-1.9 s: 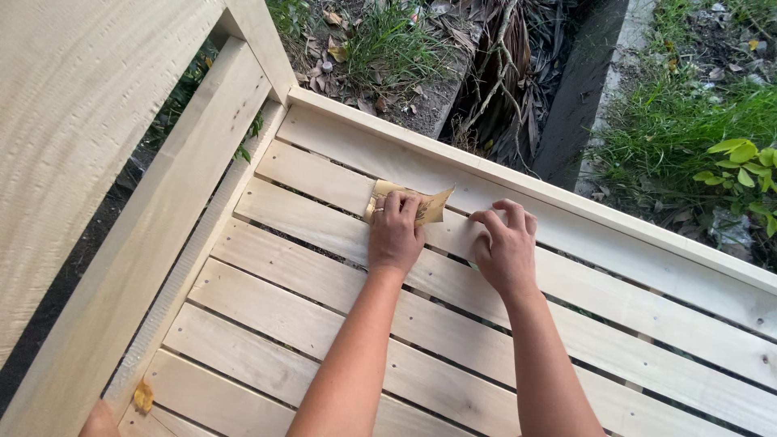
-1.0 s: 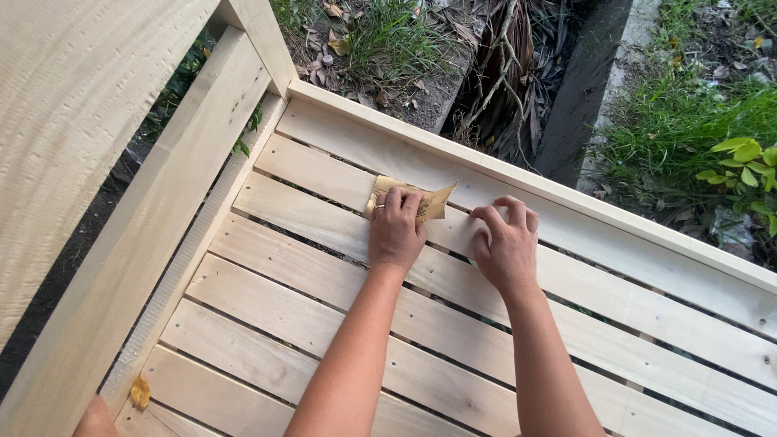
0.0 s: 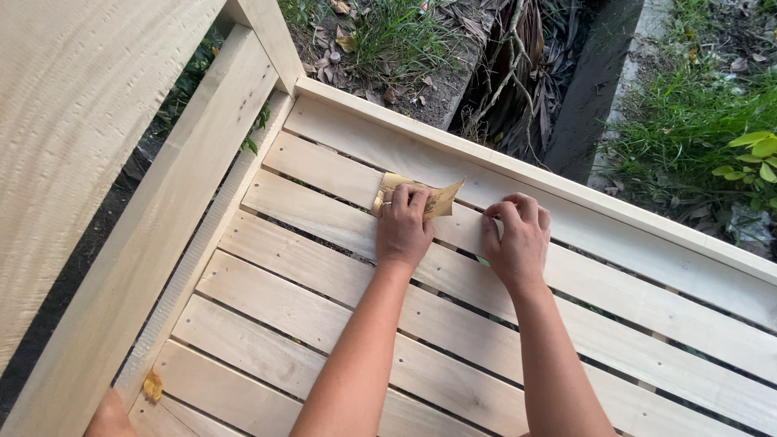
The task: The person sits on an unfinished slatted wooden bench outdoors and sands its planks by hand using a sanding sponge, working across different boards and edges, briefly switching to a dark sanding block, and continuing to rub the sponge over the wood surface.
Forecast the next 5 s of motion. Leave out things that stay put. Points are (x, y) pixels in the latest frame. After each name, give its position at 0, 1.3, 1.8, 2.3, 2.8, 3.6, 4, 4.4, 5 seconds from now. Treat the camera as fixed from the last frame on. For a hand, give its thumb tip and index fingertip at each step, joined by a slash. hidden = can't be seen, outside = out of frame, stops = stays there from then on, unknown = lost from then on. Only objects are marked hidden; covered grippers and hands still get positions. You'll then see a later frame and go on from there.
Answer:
folded tan sandpaper with a dark side: (416, 197) (416, 197) (417, 197) (416, 197) (418, 196) (489, 235) (299, 186) (475, 211) (358, 176)
left hand: (423, 217)/(427, 191) (424, 216)/(427, 192) (425, 216)/(428, 192) (425, 216)/(428, 191) (431, 217)/(434, 182) (476, 252)/(496, 219) (327, 200)/(327, 170) (452, 221)/(473, 202) (372, 181)/(379, 175)
right hand: (490, 222)/(490, 216) (494, 215)/(498, 219) (503, 222)/(508, 223) (526, 217)/(531, 221) (551, 232)/(545, 212) (553, 238)/(555, 217) (545, 232)/(546, 214) (540, 230)/(540, 214) (501, 216)/(516, 202)

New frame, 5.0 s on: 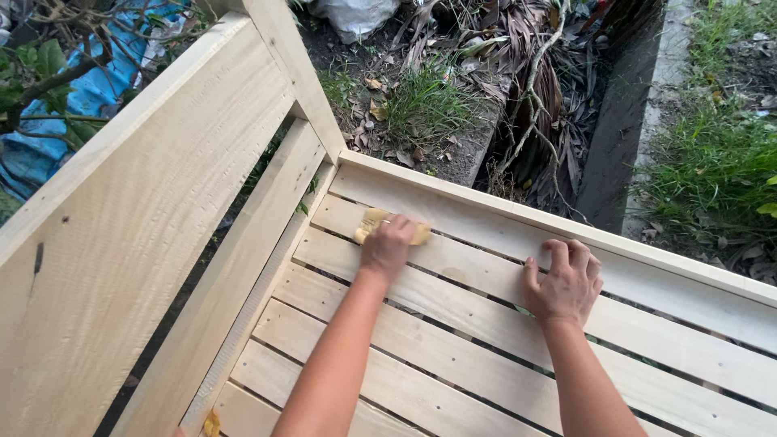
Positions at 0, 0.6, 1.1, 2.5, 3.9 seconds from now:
folded tan sandpaper with a dark side: (392, 228) (417, 233) (408, 231) (368, 222) (374, 218)
left hand: (405, 232)/(411, 227) (419, 236)/(431, 234) (416, 231)/(426, 230) (390, 225)/(398, 221) (392, 242)/(398, 220)
right hand: (530, 262)/(545, 248) (530, 262)/(545, 248) (528, 262)/(544, 248) (511, 258)/(541, 245) (516, 259)/(544, 245)

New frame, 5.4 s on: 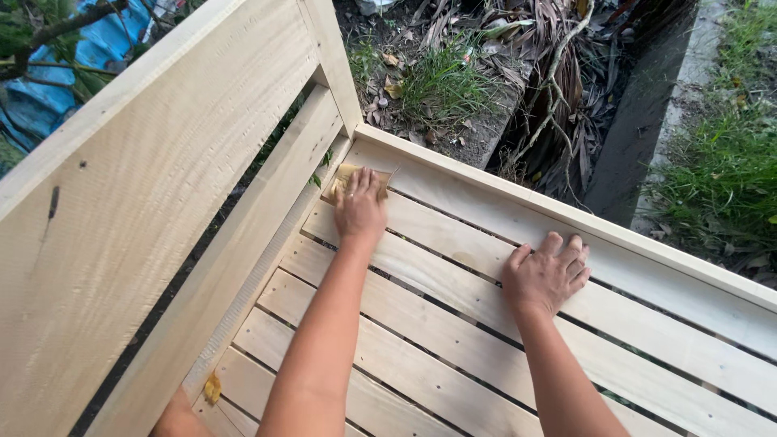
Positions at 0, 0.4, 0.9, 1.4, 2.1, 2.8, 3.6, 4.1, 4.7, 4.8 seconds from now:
folded tan sandpaper with a dark side: (358, 185) (350, 189) (366, 222) (514, 243) (439, 217) (468, 234) (359, 194) (476, 241) (507, 231) (471, 217)
left hand: (388, 203)/(381, 176) (379, 214)/(381, 185) (388, 242)/(392, 214) (403, 243)/(388, 228) (364, 257)/(338, 229) (368, 257)/(341, 230) (370, 255)/(329, 231) stops
right hand: (524, 248)/(554, 236) (527, 248)/(555, 236) (543, 259)/(552, 228) (513, 262)/(509, 237) (425, 243)/(417, 211) (454, 261)/(446, 227) (366, 228)/(354, 197) (468, 273)/(455, 236) (492, 254)/(484, 221) (459, 238)/(453, 207)

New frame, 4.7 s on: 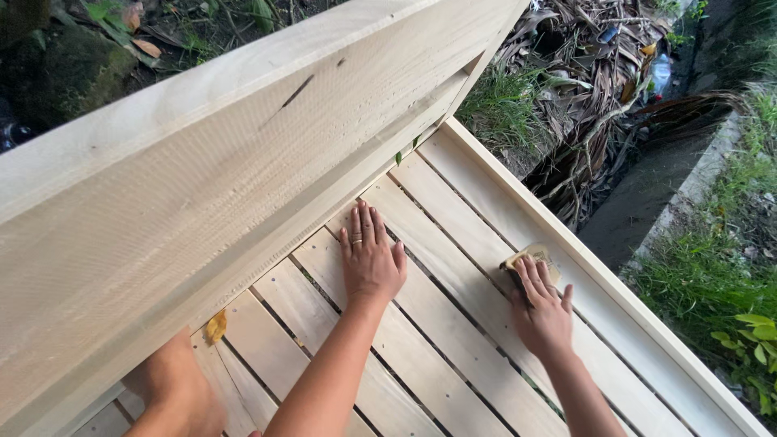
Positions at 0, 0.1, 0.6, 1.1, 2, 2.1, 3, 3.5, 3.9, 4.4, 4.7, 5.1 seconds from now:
folded tan sandpaper with a dark side: (529, 269) (501, 244) (503, 232) (496, 221) (575, 292) (521, 253) (466, 195) (543, 261) (512, 231) (487, 207) (527, 244) (502, 224)
right hand: (507, 285)/(510, 252) (482, 259)/(486, 229) (491, 251)/(486, 223) (480, 236)/(479, 213) (549, 300)/(551, 276) (505, 268)/(504, 243) (457, 224)/(456, 193) (521, 281)/(523, 251) (501, 247)/(503, 219) (491, 237)/(499, 208) (515, 259)/(523, 231) (499, 246)/(502, 219)

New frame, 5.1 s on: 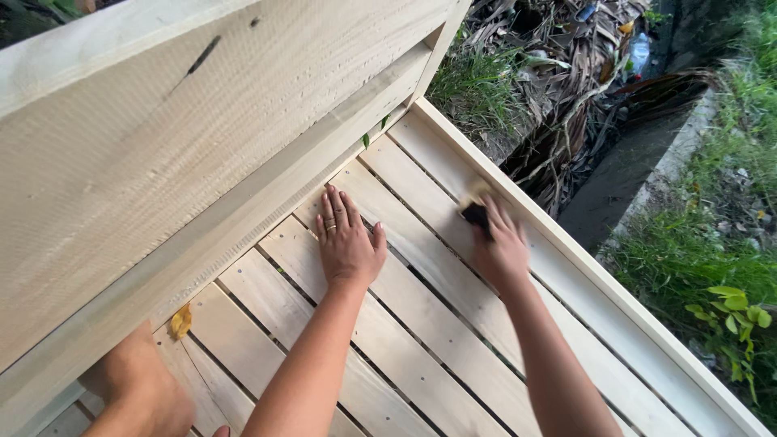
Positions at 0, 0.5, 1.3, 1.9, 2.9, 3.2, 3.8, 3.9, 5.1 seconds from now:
folded tan sandpaper with a dark side: (480, 206) (508, 193) (484, 171) (493, 156) (472, 154) (500, 186) (529, 209) (492, 181) (558, 240)
left hand: (378, 224)/(338, 190) (378, 226)/(338, 193) (383, 233)/(376, 194) stops
right hand: (476, 229)/(479, 202) (498, 217)/(510, 182) (480, 178)/(491, 154) (488, 178)/(497, 158) (468, 171)/(478, 150) (491, 196)/(498, 167) (520, 214)/(523, 194) (489, 189)/(491, 167) (536, 256)/(549, 217)

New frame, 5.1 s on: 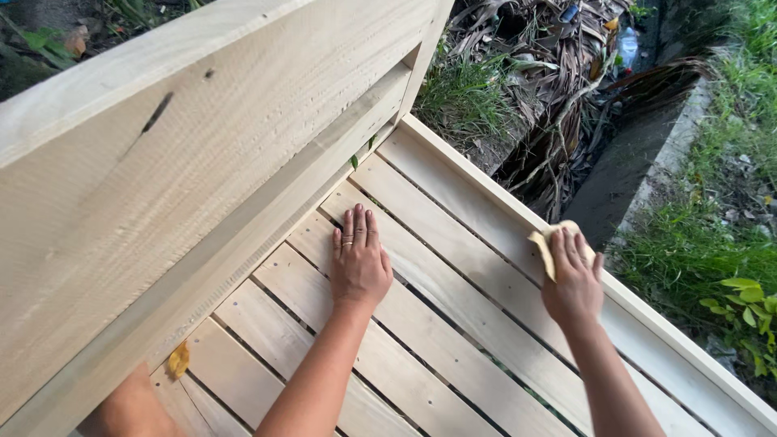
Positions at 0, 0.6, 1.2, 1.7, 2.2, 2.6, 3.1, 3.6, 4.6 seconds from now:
folded tan sandpaper with a dark side: (560, 245) (506, 210) (374, 176) (533, 312) (413, 234) (409, 247) (461, 351) (353, 229) (351, 269)
yellow leaf: (178, 359) (178, 359) (178, 359) (178, 359) (178, 359) (178, 359) (178, 359) (181, 359) (195, 323)
left hand: (380, 248)/(367, 211) (376, 244)/(366, 208) (348, 256)/(327, 226) (337, 260)/(314, 229) (338, 262)/(317, 229) (326, 278)/(300, 248) (331, 273)/(306, 243) (269, 325)/(248, 294) (261, 315)/(230, 291)
right hand: (539, 262)/(549, 222) (510, 232)/(508, 197) (360, 205)/(374, 166) (503, 332)/(503, 296) (402, 274)/(393, 238) (397, 284)/(384, 247) (447, 379)/(429, 336) (339, 260)/(330, 225) (342, 306)/(334, 261)

